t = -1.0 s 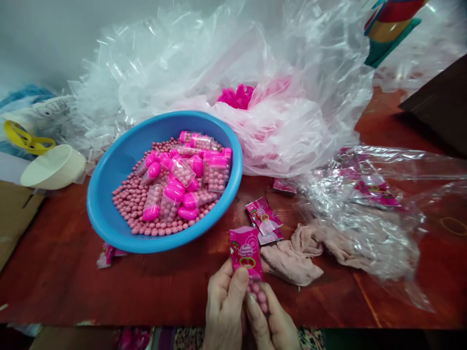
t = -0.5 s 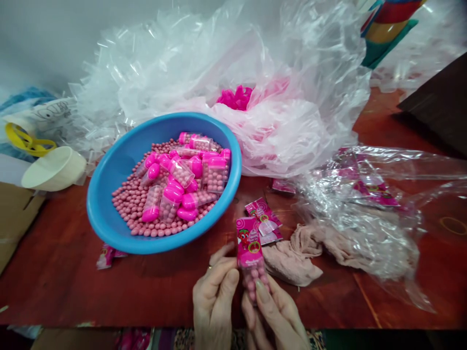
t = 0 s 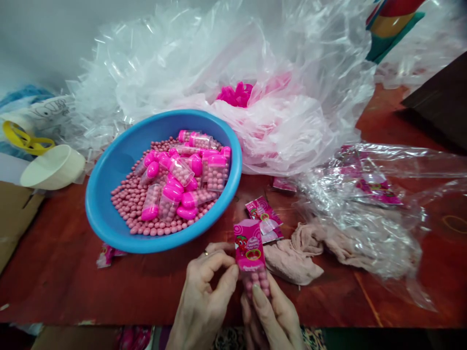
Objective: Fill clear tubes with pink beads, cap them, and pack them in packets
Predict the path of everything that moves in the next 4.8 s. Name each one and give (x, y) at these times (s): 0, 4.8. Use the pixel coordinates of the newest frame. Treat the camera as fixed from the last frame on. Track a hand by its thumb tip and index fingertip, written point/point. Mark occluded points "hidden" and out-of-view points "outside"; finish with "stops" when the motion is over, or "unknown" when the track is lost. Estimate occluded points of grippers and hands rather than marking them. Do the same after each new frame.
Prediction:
pink packet with tube of pink beads: (252, 258) (139, 287)
left hand: (234, 266)/(242, 279) (140, 282)/(154, 277)

